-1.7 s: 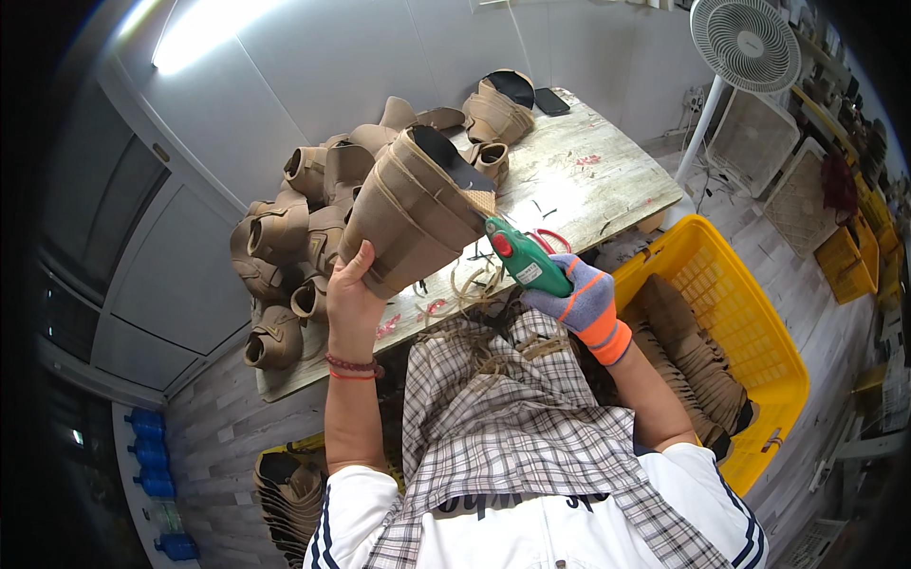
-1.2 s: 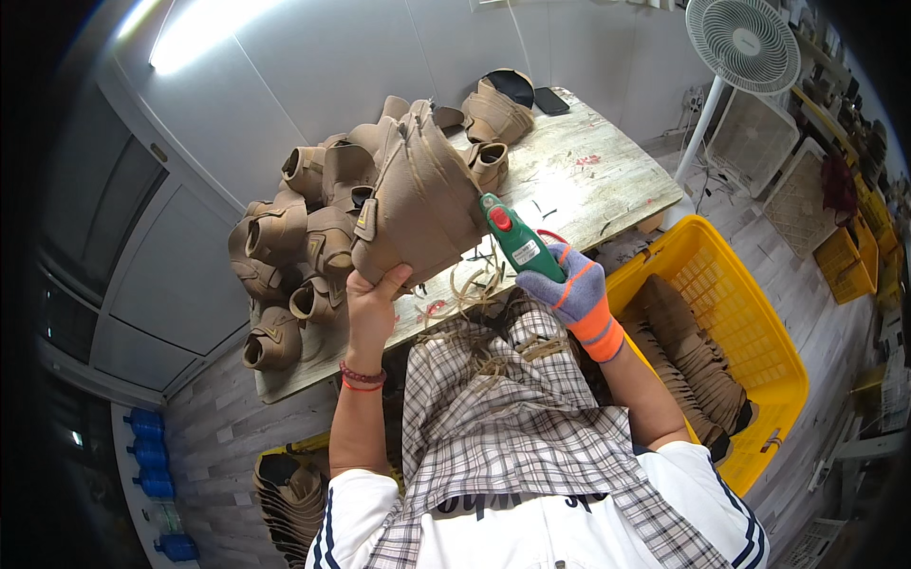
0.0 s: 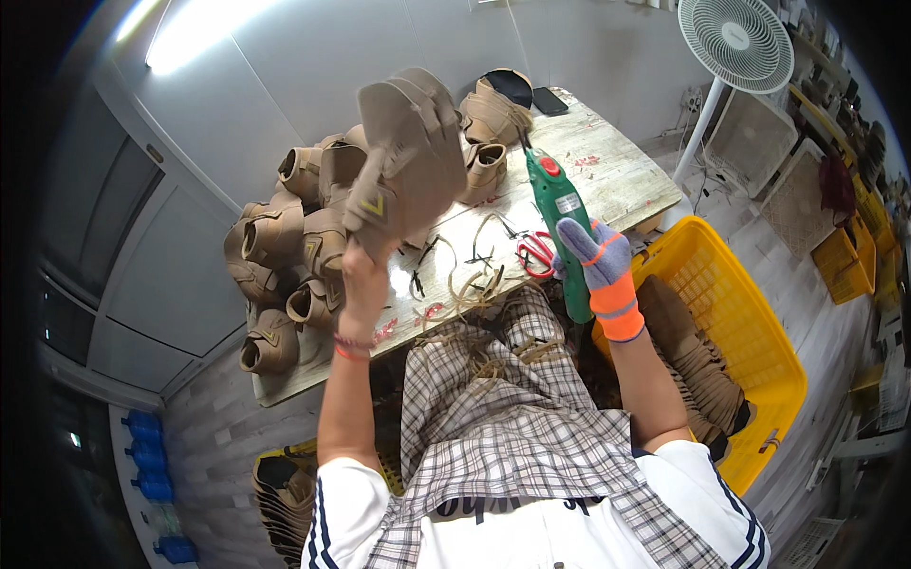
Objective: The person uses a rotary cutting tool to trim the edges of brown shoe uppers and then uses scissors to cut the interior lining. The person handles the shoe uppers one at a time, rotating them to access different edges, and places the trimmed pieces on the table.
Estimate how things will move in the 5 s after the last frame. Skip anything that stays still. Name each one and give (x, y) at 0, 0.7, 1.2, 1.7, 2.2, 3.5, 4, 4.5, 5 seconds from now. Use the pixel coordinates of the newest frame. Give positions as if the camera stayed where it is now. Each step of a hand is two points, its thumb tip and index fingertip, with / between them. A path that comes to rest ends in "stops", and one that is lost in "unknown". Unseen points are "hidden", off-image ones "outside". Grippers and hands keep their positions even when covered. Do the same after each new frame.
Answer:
green rotary cutting tool: (561, 216) (545, 241) (545, 261) (531, 268) (504, 264) (517, 215) (545, 216) (530, 239) (544, 254)
brown shoe upper: (399, 171) (476, 145) stops
brown shoe upper: (427, 111) (357, 189) (379, 222) (396, 225) (398, 218) (423, 201) (349, 118) (380, 132) (380, 132)
brown shoe upper: (441, 94) (397, 159) (411, 180) (430, 183) (426, 167) (434, 117) (327, 78) (367, 186) (400, 211)
left hand: (391, 245)/(387, 232) (296, 192)/(314, 176) (328, 211)/(342, 200) (348, 211)/(361, 200) (364, 229)/(375, 203) (409, 284)/(419, 270) (345, 142)/(332, 139) (310, 186)/(321, 169) (344, 212)/(354, 199)
right hand: (561, 223)/(559, 237) (535, 274)/(564, 241) (544, 293)/(569, 260) (531, 303)/(556, 266) (501, 302)/(527, 265) (517, 228)/(520, 238) (543, 225)/(545, 235) (522, 274)/(550, 242) (539, 287)/(570, 252)

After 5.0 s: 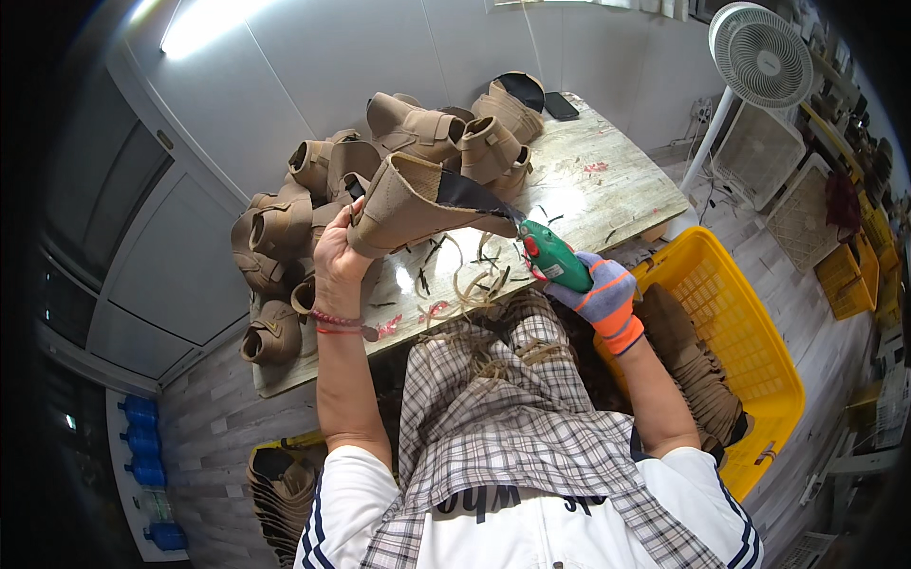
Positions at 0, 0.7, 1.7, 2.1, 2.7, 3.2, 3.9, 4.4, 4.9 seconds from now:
green rotary cutting tool: (552, 257) (549, 267) (518, 248) (527, 236) (535, 246) (551, 225) (601, 208) (573, 208) (573, 208)
brown shoe upper: (410, 208) (429, 209) (435, 182) (447, 185) (446, 182) (469, 197) (349, 118) stops
left hand: (353, 206)/(364, 193) (377, 202)/(390, 190) (439, 235)/(436, 215) (461, 250)/(461, 241) (462, 254)/(458, 241) (470, 271)/(471, 259) (388, 135)/(358, 109) (487, 177)/(486, 144) (482, 189)/(481, 153)
right hand: (546, 290)/(578, 257) (546, 298)/(571, 264) (509, 282)/(530, 258) (519, 263)/(529, 258) (531, 265)/(535, 260) (548, 240)/(549, 250) (593, 211)/(602, 228) (558, 183)/(584, 160) (504, 132)/(517, 104)

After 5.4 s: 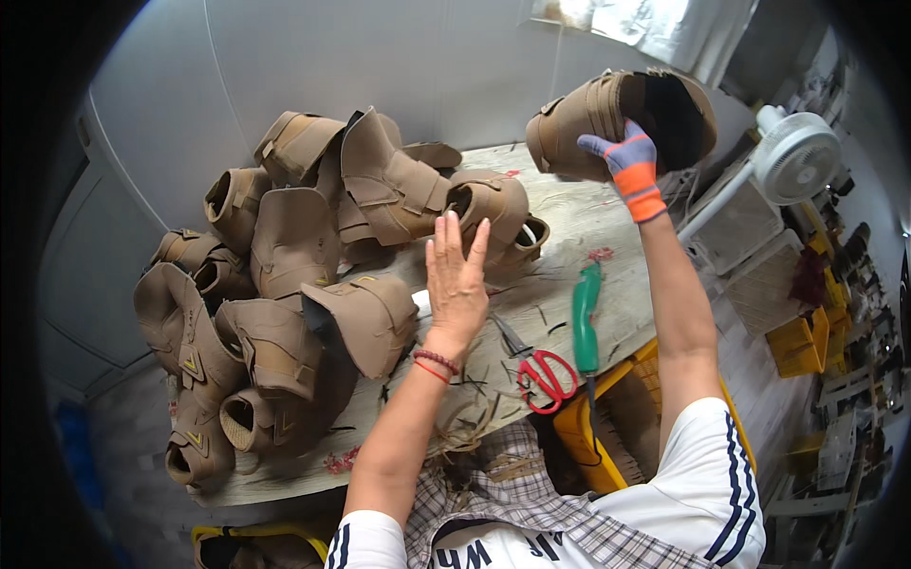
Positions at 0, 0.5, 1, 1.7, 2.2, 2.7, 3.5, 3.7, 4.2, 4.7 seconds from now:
green rotary cutting tool: (585, 317) (585, 317) (585, 317) (585, 317) (585, 317) (585, 317) (585, 317) (585, 317) (596, 292) (609, 396)
brown shoe upper: (562, 139) (502, 438) (462, 531) (433, 488) (416, 458) (396, 438) (403, 438) (395, 437) (371, 448) (341, 482)
brown shoe upper: (595, 117) (519, 368) (480, 450) (450, 407) (431, 386) (418, 374) (416, 356) (419, 391) (391, 402) (360, 444)
brown shoe upper: (611, 102) (543, 344) (506, 426) (475, 385) (459, 351) (429, 338) (437, 335) (440, 372) (409, 380) (375, 419)
brown shoe upper: (662, 117) (619, 326) (587, 387) (518, 336) (481, 328) (442, 318) (456, 325) (455, 356) (438, 358) (412, 392)
left hand: (476, 271)/(485, 224) (469, 411)/(470, 377) (422, 493)/(427, 447) (443, 492)/(435, 468) (436, 481)/(423, 455) (423, 463)/(410, 432) (441, 474)/(430, 446) (414, 464)/(401, 432) (311, 423)/(337, 398) (279, 459)/(297, 445)
right hand: (578, 143)/(610, 122) (557, 364)/(544, 367) (532, 415)/(520, 408) (506, 376)/(485, 393) (458, 377)/(467, 365) (433, 362)/(465, 365) (415, 431)/(449, 364) (480, 366)/(511, 321) (581, 309)/(584, 306) (605, 430)/(600, 419)

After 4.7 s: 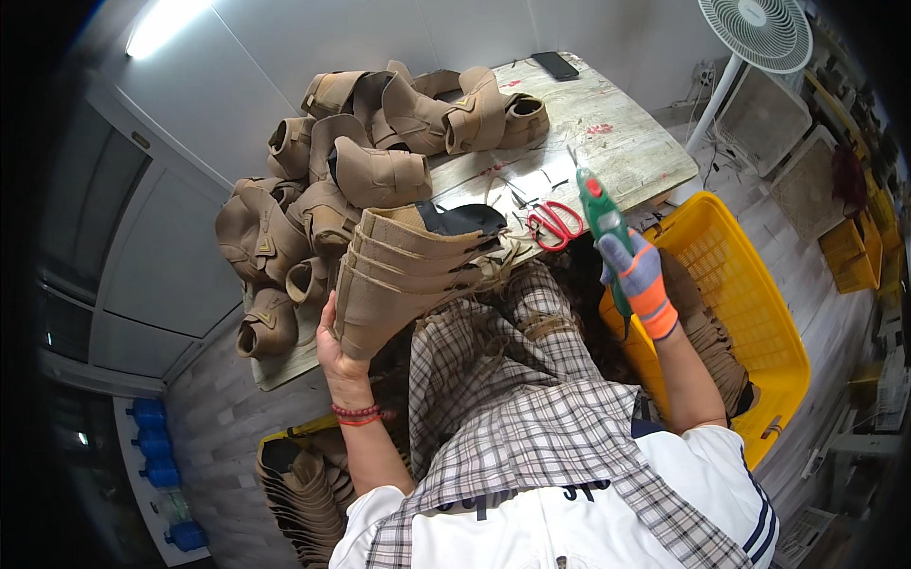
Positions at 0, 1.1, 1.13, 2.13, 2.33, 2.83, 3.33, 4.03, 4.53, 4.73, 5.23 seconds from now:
green rotary cutting tool: (604, 220) (540, 311) (540, 311) (506, 288) (504, 274) (524, 259) (538, 240) (585, 212) (511, 225) (509, 238) (527, 224)
brown shoe upper: (377, 313) (386, 335) (386, 335) (372, 305) (375, 295) (400, 273) (418, 281) (393, 89) (466, 83) stops
brown shoe upper: (394, 279) (406, 302) (406, 303) (381, 262) (389, 246) (409, 209) (429, 207) (400, 49) (373, 204) (379, 216) (397, 197)
brown shoe upper: (406, 256) (420, 279) (420, 279) (399, 234) (407, 216) (419, 173) (439, 171) (410, 39) (398, 165) (400, 175) (421, 132)
brown shoe upper: (434, 230) (451, 252) (451, 252) (412, 202) (419, 189) (434, 147) (450, 138) (432, 134) (416, 130) (421, 139) (436, 107)
left hand: (329, 297)/(343, 279) (334, 311)/(356, 294) (335, 310)/(357, 293) (394, 343)/(378, 309) (423, 339)/(412, 323) (443, 334)/(443, 317) (439, 345)/(443, 324) (400, 133)/(387, 122) (361, 222)/(361, 197) (376, 237)/(377, 214) (445, 279)/(431, 261)
right hand: (598, 243)/(602, 246) (543, 348)/(554, 311) (541, 348)/(553, 311) (508, 328)/(520, 297) (505, 313)/(519, 294) (523, 286)/(533, 290) (535, 259)/(535, 267) (572, 235)/(580, 238) (511, 260)/(530, 243) (506, 273)/(519, 254) (526, 245)/(528, 249)

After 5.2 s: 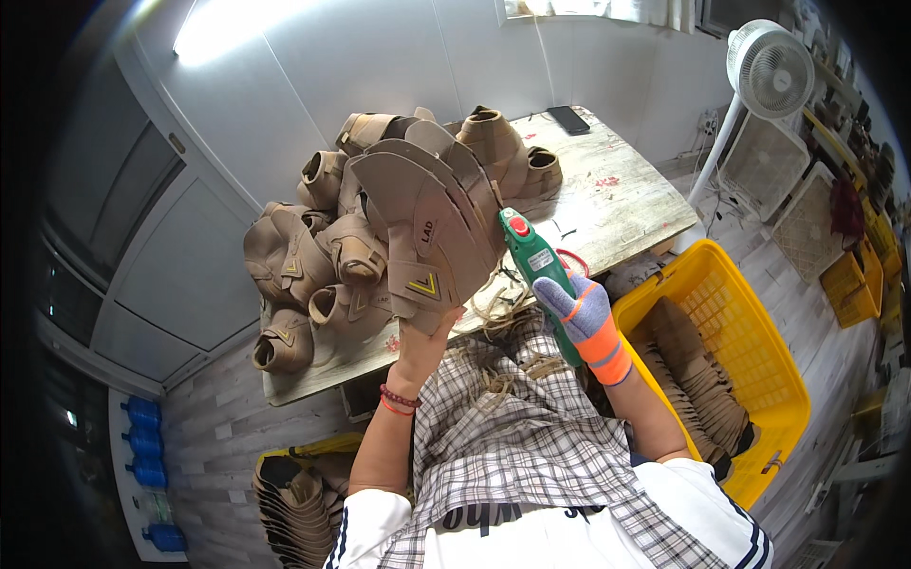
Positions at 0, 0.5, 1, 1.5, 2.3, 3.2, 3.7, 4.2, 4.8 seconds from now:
green rotary cutting tool: (538, 265) (555, 250) (558, 314) (550, 327) (526, 335) (572, 289) (545, 265) (508, 293) (532, 282)
brown shoe upper: (424, 235) (437, 267) (388, 322) (391, 319) (413, 316) (410, 107) (418, 130) stops
brown shoe upper: (448, 178) (463, 200) (413, 290) (412, 289) (435, 283) (393, 70) (376, 152) (402, 246) (426, 243)
brown shoe upper: (463, 156) (482, 165) (447, 270) (451, 269) (461, 262) (381, 61) (377, 95) (426, 201) (444, 164)
left hand: (462, 313)/(449, 296) (449, 346)/(440, 312) (339, 296)/(353, 285) (346, 301)/(362, 291) (361, 298)/(385, 281) (408, 127)/(381, 124) (364, 178)/(362, 167) (407, 281)/(402, 257) (454, 318)/(436, 299)
right hand: (536, 283)/(538, 289) (556, 265)/(555, 280) (557, 344)/(572, 311) (550, 362)/(562, 329) (523, 371)/(534, 336) (565, 318)/(572, 302) (538, 296)/(550, 279) (505, 328)/(520, 307) (528, 305)/(530, 304)

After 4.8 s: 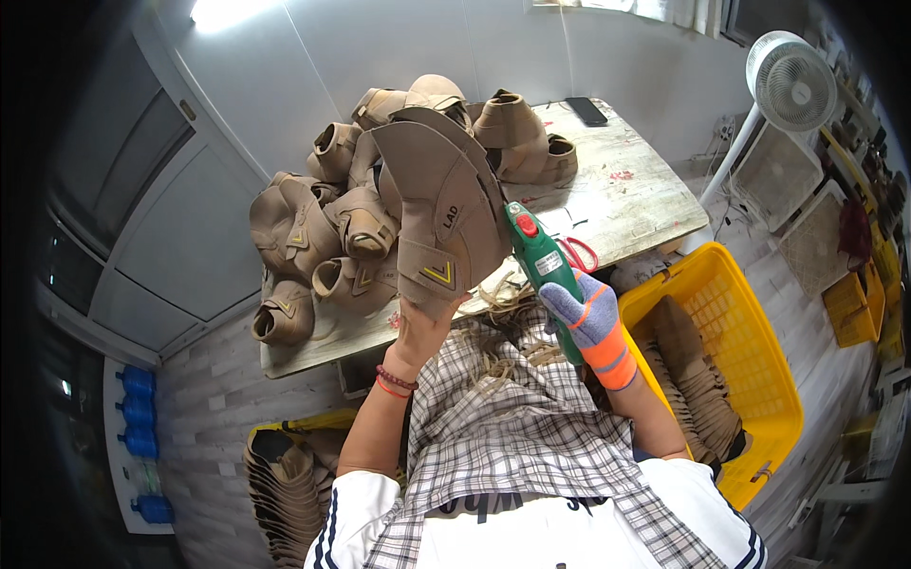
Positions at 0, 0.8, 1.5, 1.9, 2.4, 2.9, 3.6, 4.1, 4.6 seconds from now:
green rotary cutting tool: (545, 266) (565, 299) (549, 313) (535, 311) (535, 291) (555, 279) (541, 283) (540, 266) (547, 295)
brown shoe upper: (438, 220) (398, 258) (420, 264) (424, 260) (414, 217) (328, 126) (329, 127) (352, 121) (352, 121)
brown shoe upper: (463, 142) (436, 224) (462, 236) (462, 221) (447, 175) (300, 107) (295, 102) (325, 178) (410, 239)
left hand: (462, 298)/(445, 277) (351, 239)/(366, 229) (373, 242)/(390, 233) (371, 242)/(393, 225) (404, 250)/(399, 231) (358, 123)/(327, 135) (306, 97)/(298, 120) (260, 177)/(275, 162) (354, 228)/(370, 213)
right hand: (540, 289)/(541, 288) (561, 333)/(578, 298) (546, 348)/(558, 311) (528, 351)/(545, 311) (526, 333)/(542, 296) (547, 312)/(556, 292) (534, 314)/(546, 294) (533, 303)/(559, 262) (545, 330)/(560, 290)

